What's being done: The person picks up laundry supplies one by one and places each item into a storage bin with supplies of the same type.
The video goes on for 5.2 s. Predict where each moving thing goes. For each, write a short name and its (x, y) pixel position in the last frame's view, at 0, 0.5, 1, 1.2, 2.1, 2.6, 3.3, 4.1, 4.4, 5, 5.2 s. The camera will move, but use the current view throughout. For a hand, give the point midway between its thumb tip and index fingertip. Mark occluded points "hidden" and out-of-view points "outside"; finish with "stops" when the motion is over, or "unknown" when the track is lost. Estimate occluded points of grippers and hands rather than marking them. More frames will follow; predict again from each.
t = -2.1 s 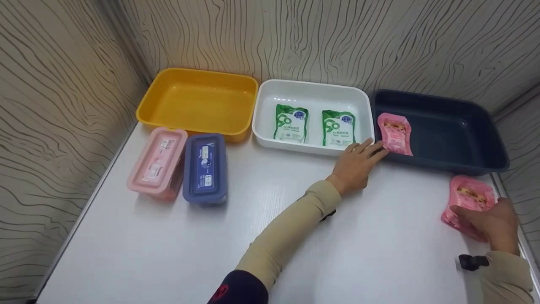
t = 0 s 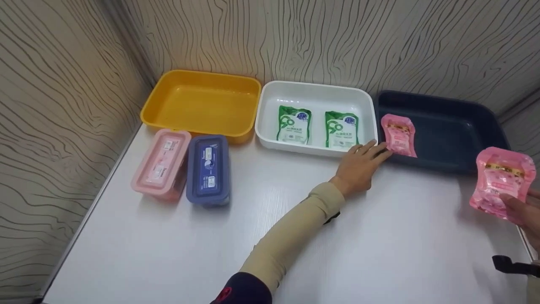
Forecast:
pink laundry pouch: (502, 183) (491, 170) (482, 155) (479, 150) (467, 139) (456, 136) (448, 138) (442, 141) stops
right hand: (513, 197) (507, 180) unknown

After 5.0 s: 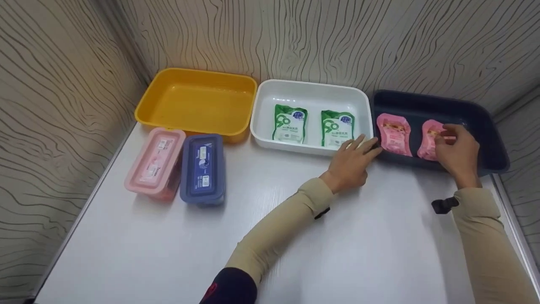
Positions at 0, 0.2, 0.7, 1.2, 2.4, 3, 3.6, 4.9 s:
blue lidded box: (202, 168) (202, 168) (202, 168) (202, 168) (204, 168) (205, 168) (206, 166) (211, 118)
left hand: (380, 166) (369, 167) (343, 186) (253, 177) (193, 194) (197, 195) (196, 194) (198, 141)
right hand: (446, 139) (433, 141) (379, 155) (328, 167) (231, 185) (227, 193) (227, 194) (232, 148)

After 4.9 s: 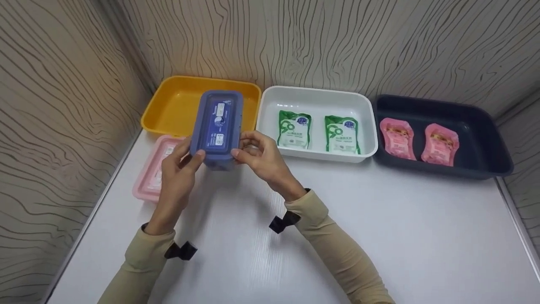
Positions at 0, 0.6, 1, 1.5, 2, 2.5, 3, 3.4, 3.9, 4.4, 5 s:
blue lidded box: (218, 125) (220, 113) (222, 104) (223, 100) (225, 97) (227, 98) (230, 102) (232, 106) stops
left hand: (207, 148) (208, 135) (211, 124) (212, 120) (213, 116) (215, 116) (219, 119) (222, 124) (221, 126) (218, 126) (203, 124)
right hand: (240, 154) (241, 141) (242, 131) (242, 125) (241, 119) (244, 120) (247, 123) (247, 129) (249, 132) (247, 139) (240, 150)

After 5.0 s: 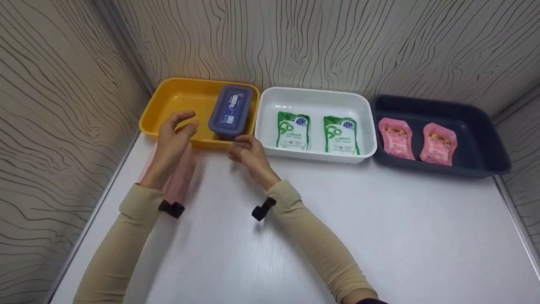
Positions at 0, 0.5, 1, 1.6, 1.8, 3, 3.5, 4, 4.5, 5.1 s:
pink lidded box: (170, 171) (170, 171) (163, 172) (164, 172) (162, 169) (164, 126) (170, 112) (174, 102) (181, 96) (186, 102)
left hand: (202, 126) (175, 153) (158, 174) (153, 175) (150, 172) (151, 133) (158, 120) (162, 108) (171, 104) (179, 109)
right hand: (239, 152) (212, 172) (186, 193) (180, 196) (179, 194) (227, 160) (249, 161) (247, 164) (248, 164) (251, 162)

